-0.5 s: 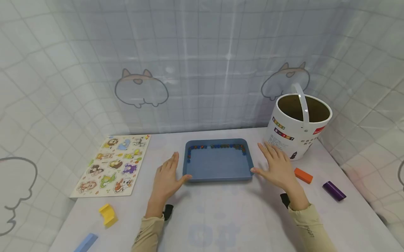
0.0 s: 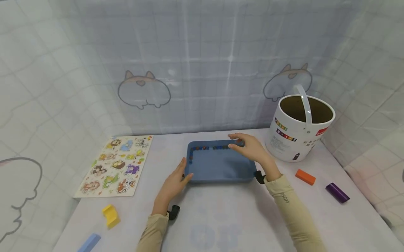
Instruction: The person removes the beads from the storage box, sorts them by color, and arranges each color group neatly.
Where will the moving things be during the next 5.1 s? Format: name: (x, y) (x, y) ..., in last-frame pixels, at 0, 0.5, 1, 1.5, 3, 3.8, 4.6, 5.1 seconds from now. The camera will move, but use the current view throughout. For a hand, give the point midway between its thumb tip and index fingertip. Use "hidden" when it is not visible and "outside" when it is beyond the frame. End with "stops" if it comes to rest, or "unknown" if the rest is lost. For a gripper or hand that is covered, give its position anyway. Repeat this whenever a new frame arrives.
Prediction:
blue glass bead: (191, 162) (191, 162) hidden hidden (188, 199) stops
right hand: (222, 142) (192, 155) (184, 163) (185, 161) (183, 201) (190, 186) (186, 158) (185, 168)

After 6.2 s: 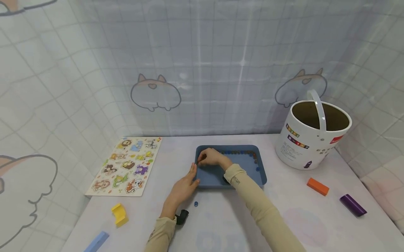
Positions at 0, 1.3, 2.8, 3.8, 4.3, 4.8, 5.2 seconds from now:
red-brown glass bead: (198, 163) (194, 215) (193, 219) stops
blue glass bead: hidden (199, 157) (199, 157) (201, 153) (201, 152) (198, 174) (200, 201)
right hand: (193, 164) (188, 219) (197, 155) (193, 159) (195, 151) (193, 175) (195, 203)

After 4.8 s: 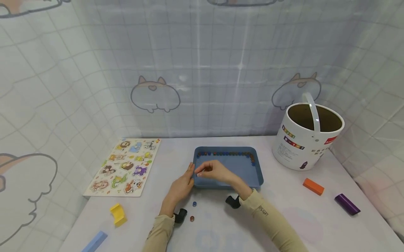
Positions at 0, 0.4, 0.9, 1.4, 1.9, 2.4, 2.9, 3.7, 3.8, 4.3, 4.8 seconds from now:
blue glass bead: (196, 174) (199, 201) (201, 204) stops
blue glass bead: hidden hidden hidden hidden hidden hidden hidden (199, 151) (201, 149) (208, 147) (205, 176)
right hand: (191, 175) (193, 202) (195, 206) (195, 190) (202, 151) (197, 152) (194, 157) (193, 153) (195, 150) (202, 148) (200, 179)

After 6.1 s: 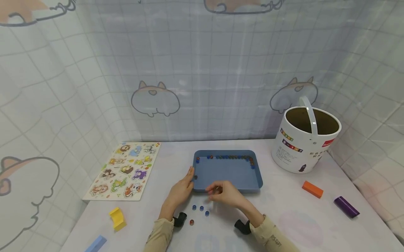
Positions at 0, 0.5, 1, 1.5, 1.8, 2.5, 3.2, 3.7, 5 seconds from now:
brown-green glass bead: (196, 178) (196, 178) (197, 180) (197, 182) (198, 182) (195, 222) (199, 225) stops
right hand: (202, 197) (198, 180) (192, 189) (190, 188) (192, 184) (190, 225) (194, 228) (194, 227) (203, 212)

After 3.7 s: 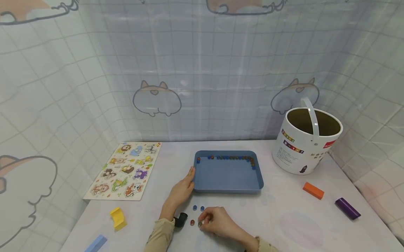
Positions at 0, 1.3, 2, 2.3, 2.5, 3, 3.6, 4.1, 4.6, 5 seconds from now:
blue glass bead: (198, 162) (198, 162) (198, 162) (198, 162) (198, 162) (204, 159) (211, 155) (216, 173) (218, 202) (215, 208)
right hand: (195, 227) (203, 212) (203, 156) (199, 156) (196, 160) (191, 162) (205, 155) (211, 174) (213, 203) (211, 211)

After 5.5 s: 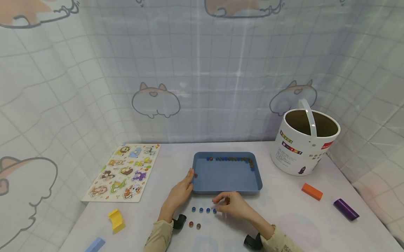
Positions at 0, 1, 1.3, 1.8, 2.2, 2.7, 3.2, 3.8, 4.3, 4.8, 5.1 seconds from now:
red-brown glass bead: (196, 176) hidden hidden (201, 189) (204, 190) (204, 218) (205, 226) stops
right hand: (209, 208) (190, 191) (192, 192) (195, 191) (198, 193) (198, 221) (197, 225) (207, 157) (203, 153) (201, 158) (203, 161)

